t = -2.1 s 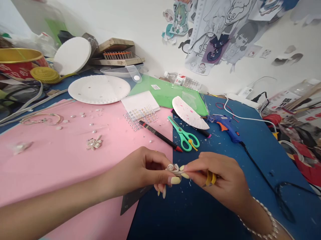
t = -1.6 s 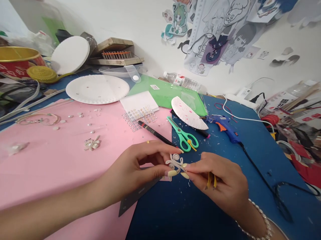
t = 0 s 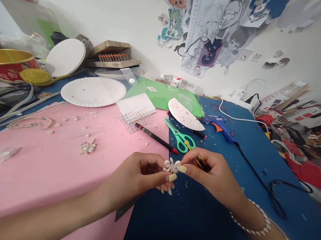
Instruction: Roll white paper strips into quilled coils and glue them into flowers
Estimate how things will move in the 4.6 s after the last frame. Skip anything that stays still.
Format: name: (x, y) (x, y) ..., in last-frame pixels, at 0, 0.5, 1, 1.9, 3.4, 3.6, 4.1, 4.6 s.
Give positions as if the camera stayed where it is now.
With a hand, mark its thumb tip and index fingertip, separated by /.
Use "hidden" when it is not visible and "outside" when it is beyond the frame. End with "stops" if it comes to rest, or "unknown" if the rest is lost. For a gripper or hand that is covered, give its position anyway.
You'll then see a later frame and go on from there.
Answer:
white quilled paper ornament: (172, 166) (173, 170) (173, 169) (172, 171) (177, 171) stops
yellow tweezers: (201, 162) (201, 163) (200, 165) (199, 171) (200, 167) stops
left hand: (176, 177)/(175, 181) (177, 181)/(178, 186) (178, 180)/(176, 183) (177, 181)/(176, 187) (167, 180)/(182, 163) (167, 178)/(183, 162) (167, 178)/(184, 165) (168, 179)/(187, 166)
right hand: (179, 168)/(182, 170) (181, 167)/(184, 171) (177, 172)/(183, 175) (178, 171)/(184, 182) (181, 168)/(186, 175) (182, 168)/(188, 176) stops

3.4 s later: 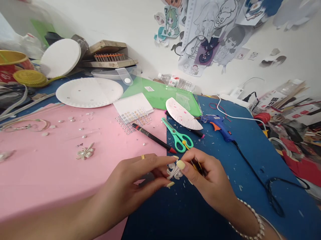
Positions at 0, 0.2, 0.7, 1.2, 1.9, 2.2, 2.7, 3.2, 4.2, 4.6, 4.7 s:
white quilled paper ornament: (175, 171) (175, 171) (175, 172) (175, 173) (171, 173) (171, 174) (170, 172) (171, 172) (168, 174) stops
right hand: (179, 167)/(183, 174) (179, 167)/(185, 175) (178, 167)/(186, 176) (178, 167)/(187, 177) (175, 167)/(182, 177) (174, 169)/(184, 181) (175, 167)/(181, 180) (179, 164)/(182, 179) (174, 169)/(180, 181) (174, 167)/(184, 181) (174, 167)/(184, 182)

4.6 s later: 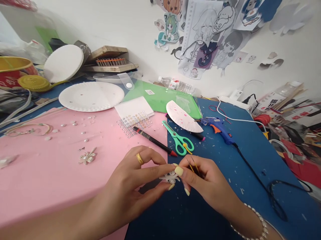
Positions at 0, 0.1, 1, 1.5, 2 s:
white quilled paper ornament: (171, 177) (171, 178) (176, 169) (176, 173) (175, 176)
yellow tweezers: (193, 167) (194, 170) (200, 162) (198, 178) (196, 187)
left hand: (165, 179)/(180, 170) (165, 179)/(180, 171) (166, 168)/(168, 175) (167, 172)/(167, 182) (167, 176)/(168, 187)
right hand: (175, 171)/(185, 185) (176, 171)/(186, 185) (183, 161)/(187, 176) (173, 193)/(171, 164) (175, 187)/(171, 171)

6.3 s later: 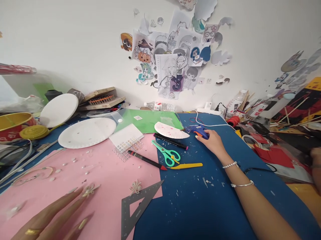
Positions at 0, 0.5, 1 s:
half paper plate with pink spots: (170, 131) (170, 131) (164, 136)
right hand: (201, 134)/(203, 130) (195, 135)/(200, 126) (193, 136)/(199, 128)

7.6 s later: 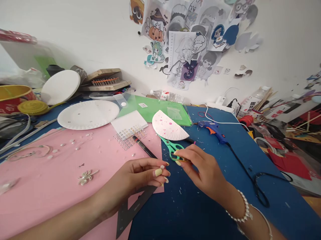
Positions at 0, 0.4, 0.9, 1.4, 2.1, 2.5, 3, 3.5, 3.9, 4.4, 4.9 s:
yellow tweezers: (181, 159) (172, 166) (172, 166) (171, 165) (170, 168) (169, 170) (169, 171) (173, 165) (170, 171) stops
small white pearl bead: (162, 167) (160, 165) (160, 165) (160, 165) (159, 168) (159, 170) (159, 171) (157, 169) (157, 170) (159, 173) (159, 173)
left hand: (164, 171)/(168, 166) (160, 166)/(165, 164) (160, 168)/(165, 166) (160, 168)/(165, 167) (163, 170)/(163, 172) (162, 174)/(162, 177) (164, 175)/(159, 178) (162, 171)/(161, 173) (158, 171)/(162, 172) (158, 173)/(163, 176) (158, 174)/(163, 178)
right hand: (182, 162)/(175, 156) (177, 169)/(174, 162) (175, 168)/(175, 161) (176, 169)/(174, 163) (176, 169)/(173, 165) (173, 172)/(172, 166) (173, 173)/(173, 170) (178, 169)/(176, 162) (173, 175)/(172, 166) (173, 177)/(171, 170) (174, 176)/(171, 172)

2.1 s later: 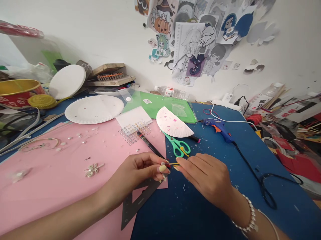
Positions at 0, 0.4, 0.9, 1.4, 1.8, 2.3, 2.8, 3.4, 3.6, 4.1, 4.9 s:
yellow tweezers: (175, 165) (174, 166) (173, 167) (178, 162) (175, 167) (174, 169) (174, 169) (173, 171) (173, 172) (175, 169) (171, 174)
small white pearl bead: (164, 164) (163, 166) (164, 166) (162, 165) (162, 166) (164, 168) (164, 169) (163, 168) (162, 170) (163, 168) (163, 172)
left hand: (167, 166)/(168, 167) (167, 170)/(167, 173) (168, 171)/(164, 173) (167, 167)/(165, 169) (163, 167)/(166, 168) (163, 169)/(168, 172) (162, 170)/(167, 174) (162, 169)/(167, 174) (161, 170)/(167, 174) (161, 171)/(164, 175) (163, 175)/(165, 181)
right hand: (180, 166)/(178, 162) (178, 168)/(176, 163) (178, 169)/(177, 166) (183, 165)/(181, 159) (178, 171)/(176, 163) (178, 173)/(176, 166) (178, 172)/(176, 168) (179, 173)/(175, 174) (179, 173)/(174, 175) (177, 172)/(173, 166) (179, 178)/(175, 173)

